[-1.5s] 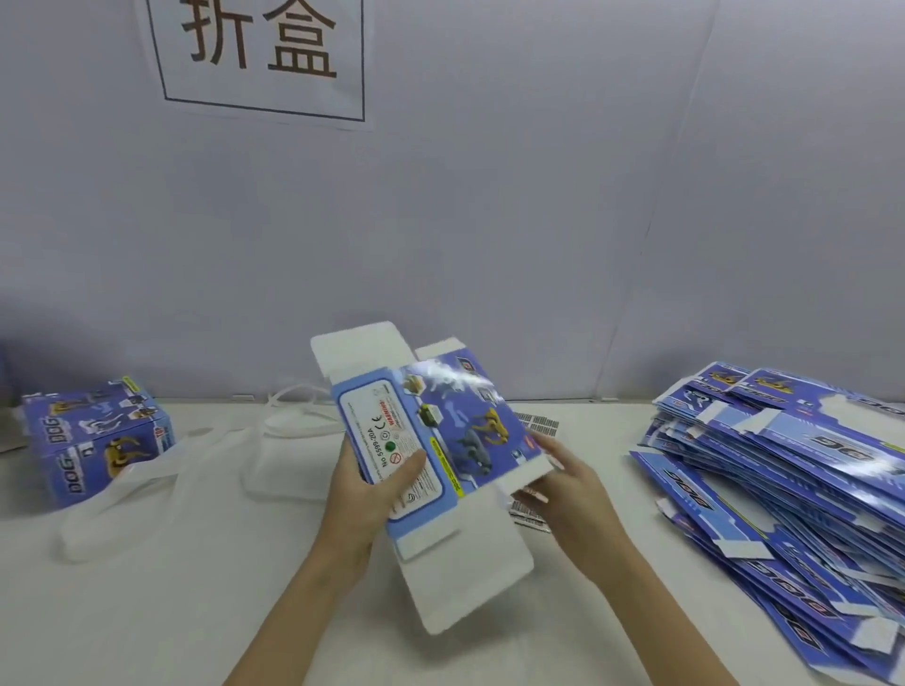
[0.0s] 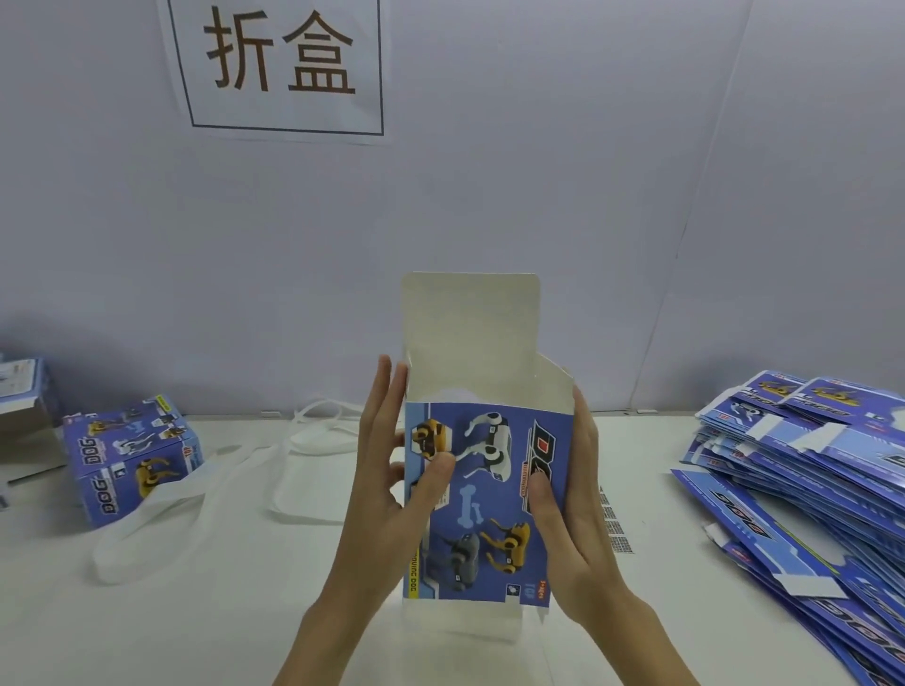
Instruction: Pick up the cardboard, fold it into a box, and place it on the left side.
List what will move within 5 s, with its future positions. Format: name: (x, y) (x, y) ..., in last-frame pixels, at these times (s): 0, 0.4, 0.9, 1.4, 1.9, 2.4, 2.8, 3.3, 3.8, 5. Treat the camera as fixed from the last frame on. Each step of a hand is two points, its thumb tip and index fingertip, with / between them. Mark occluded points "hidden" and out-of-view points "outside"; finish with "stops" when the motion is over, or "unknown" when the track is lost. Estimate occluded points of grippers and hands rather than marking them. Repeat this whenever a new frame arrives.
blue DOG toy box: (484, 488) (502, 501) (463, 466) (513, 445) (483, 479) (468, 505) (447, 486) (454, 481) (437, 454) (433, 487)
left hand: (454, 455)/(401, 370) (475, 472)/(452, 413) (461, 470)/(389, 396) (497, 508)/(498, 448) (457, 473)/(429, 422) (449, 459)/(404, 387) (412, 429)/(396, 405) (448, 448)/(366, 365) (516, 519)/(475, 418) (410, 435)/(364, 371)
right hand: (535, 473)/(563, 399) (548, 456)/(561, 417) (530, 445)/(591, 390) (517, 448)/(544, 405) (528, 430)/(518, 417) (499, 447)/(514, 392) (482, 453)/(520, 381) (483, 455)/(512, 395) (465, 464)/(516, 376) (501, 443)/(534, 350)

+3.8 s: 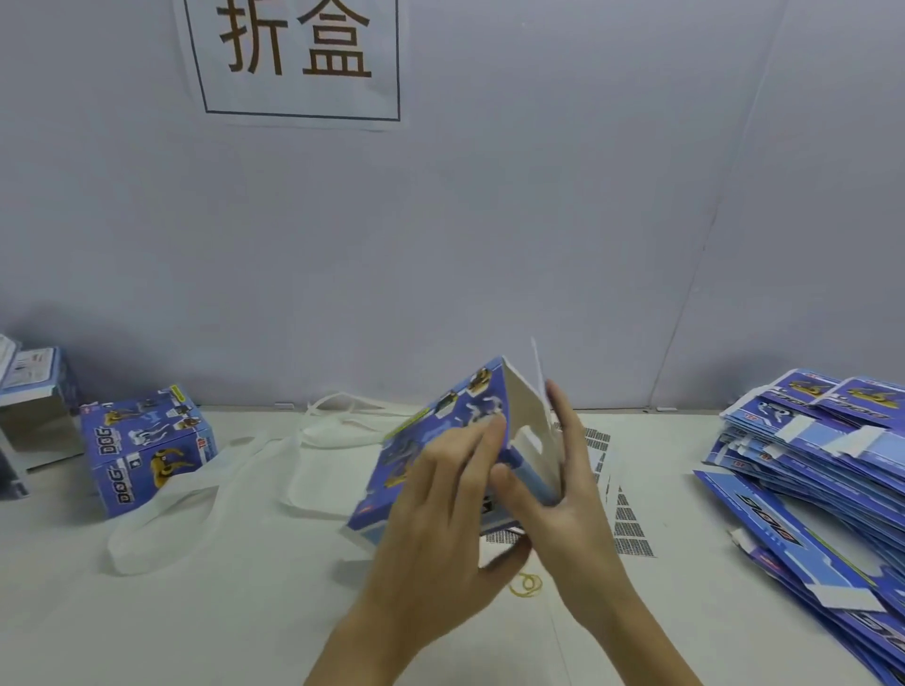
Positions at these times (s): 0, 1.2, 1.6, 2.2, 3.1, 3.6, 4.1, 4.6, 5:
blue DOG toy box: (455, 453) (452, 488) (436, 480) (423, 494) (423, 504) (423, 505) (456, 464) (437, 471) (474, 530)
left hand: (537, 522)/(496, 416) (429, 434)/(380, 366) (423, 443)/(390, 384) (491, 560)/(446, 407) (512, 575)/(463, 418) (504, 572)/(461, 413) (492, 520)/(437, 412) (418, 452)/(328, 402) (449, 470)/(415, 403)
right hand: (487, 465)/(539, 373) (524, 443)/(559, 346) (493, 477)/(504, 432) (499, 489)/(499, 472) (502, 468)/(495, 418) (475, 501)/(489, 423) (511, 469)/(542, 410) (476, 514)/(497, 460) (503, 474)/(534, 401)

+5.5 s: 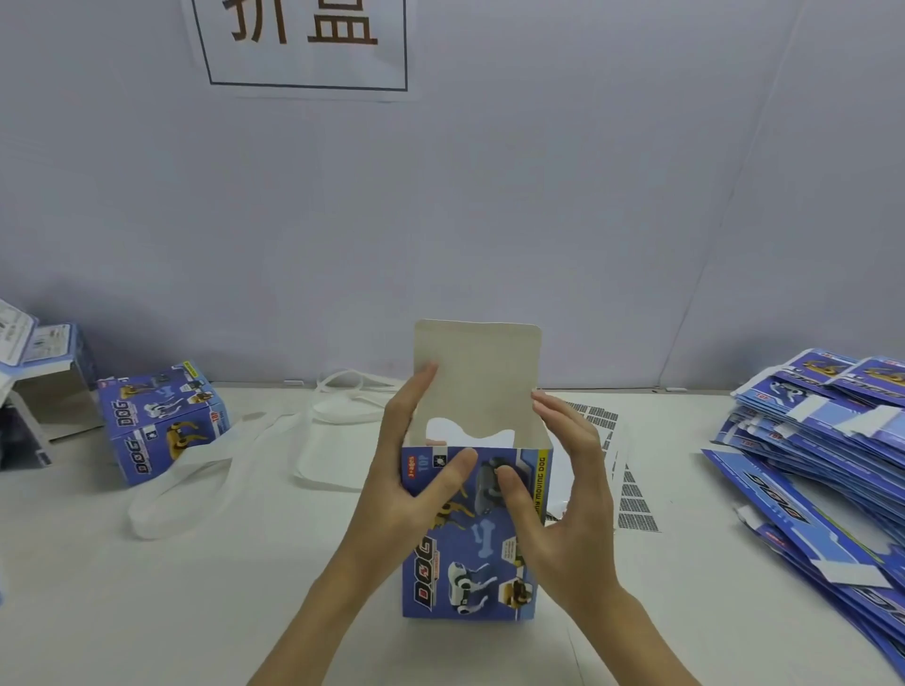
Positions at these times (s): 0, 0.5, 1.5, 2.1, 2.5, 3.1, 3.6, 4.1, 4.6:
blue DOG toy box: (474, 516) (469, 518) (471, 520) (469, 472) (473, 461) (459, 456) (320, 395) (48, 424) (48, 424)
blue DOG toy box: (874, 399) (874, 399) (874, 399) (874, 399) (874, 399) (874, 399) (874, 399) (874, 399) outside
left hand: (471, 444)/(429, 369) (460, 442)/(446, 416) (433, 422)/(437, 410) (422, 420)/(431, 384) (458, 443)/(434, 406) (433, 436)/(418, 391) (277, 435)/(332, 426) (328, 445)/(362, 450) (368, 449)/(383, 453)
right hand: (508, 461)/(539, 402) (500, 466)/(524, 422) (536, 439)/(520, 411) (427, 492)/(495, 407) (503, 456)/(517, 407) (499, 448)/(516, 400) (421, 420)/(438, 393) (437, 447)/(452, 402) (814, 434)/(879, 391)

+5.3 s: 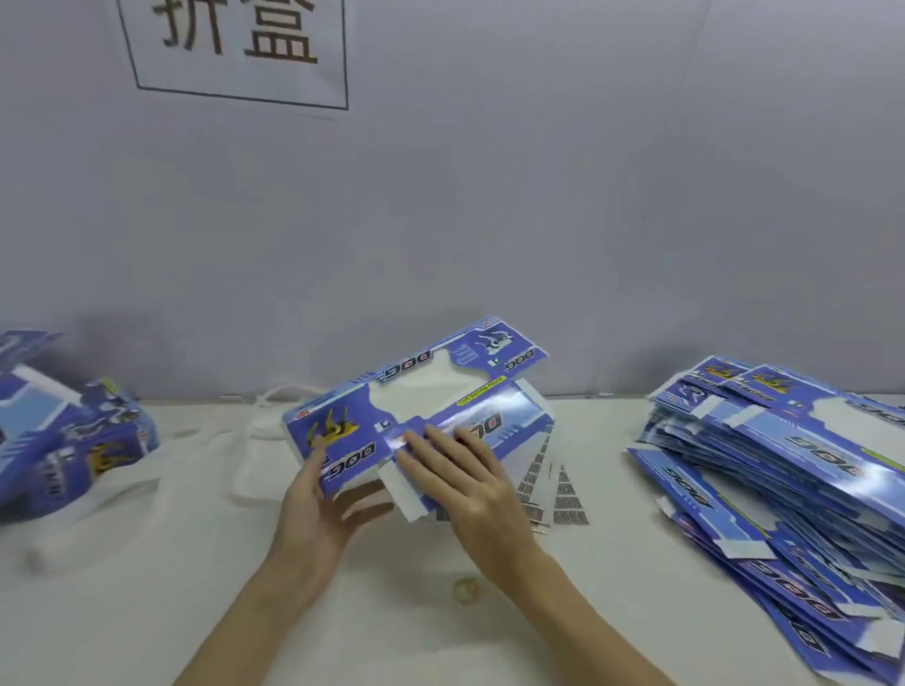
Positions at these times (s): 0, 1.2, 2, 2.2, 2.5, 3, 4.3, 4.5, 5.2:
blue DOG toy box: (421, 417) (390, 396) (346, 466) (359, 493) (384, 522) (368, 539) (368, 453) (334, 443) (350, 459)
left hand: (329, 437)/(370, 439) (397, 444)/(357, 394) (372, 422)/(375, 387) (384, 453)/(367, 404) (407, 473)/(385, 425) (380, 443)/(360, 428) (420, 485)/(393, 400) (338, 449)/(358, 430) (357, 447)/(324, 414)
right hand: (440, 463)/(409, 444) (427, 447)/(448, 413) (429, 475)/(421, 458) (439, 446)/(464, 391) (455, 448)/(458, 418) (445, 446)/(463, 429) (505, 423)/(475, 416) (420, 464)/(413, 449) (424, 474)/(432, 455)

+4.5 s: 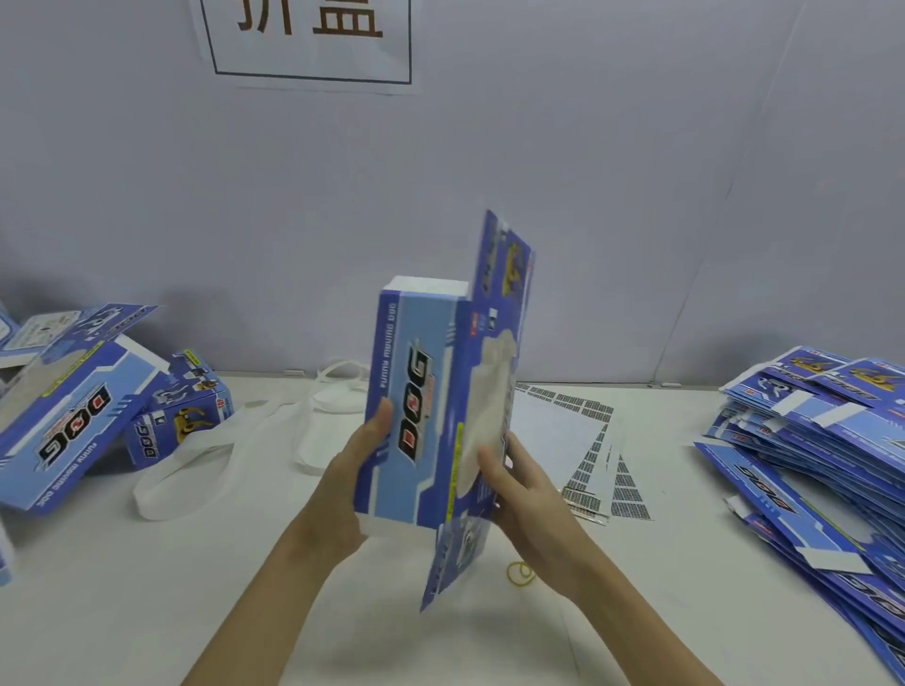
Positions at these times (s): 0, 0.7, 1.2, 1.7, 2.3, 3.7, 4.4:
blue DOG toy box: (445, 410) (445, 435) (495, 416) (457, 413) (465, 444) (409, 434) (415, 438)
left hand: (402, 424)/(418, 407) (415, 424)/(383, 391) (467, 424)/(445, 352) (470, 493)/(440, 358) (501, 503)/(463, 371) (479, 490)/(426, 351) (476, 493)/(472, 393)
right hand: (479, 445)/(469, 430) (481, 454)/(488, 436) (510, 434)/(491, 393) (624, 374)/(569, 361) (522, 418)/(523, 384) (492, 445)/(495, 387) (457, 477)/(485, 397)

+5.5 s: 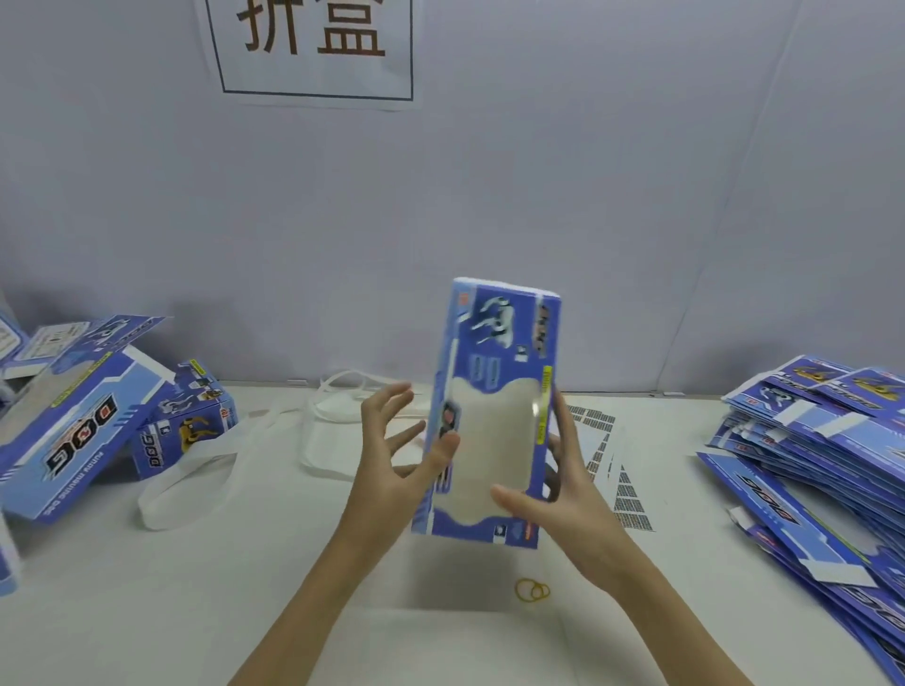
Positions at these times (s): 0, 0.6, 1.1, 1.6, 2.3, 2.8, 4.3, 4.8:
blue DOG toy box: (488, 424) (467, 469) (482, 474) (468, 502) (451, 496) (430, 415) (273, 427) (273, 427)
blue DOG toy box: (868, 413) (868, 413) (868, 413) (868, 413) (868, 413) hidden outside (495, 395)
left hand: (449, 429)/(416, 388) (457, 446)/(419, 394) (426, 427)/(434, 386) (457, 444)/(437, 408) (386, 404)/(393, 393) (435, 438)/(386, 389) (485, 540)/(480, 544) (468, 508)/(464, 478)
right hand: (489, 492)/(544, 391) (490, 462)/(511, 408) (436, 480)/(514, 398) (505, 442)/(515, 399) (485, 475)/(497, 407) (477, 462)/(490, 405) (783, 460)/(817, 420) (556, 440)/(502, 391)

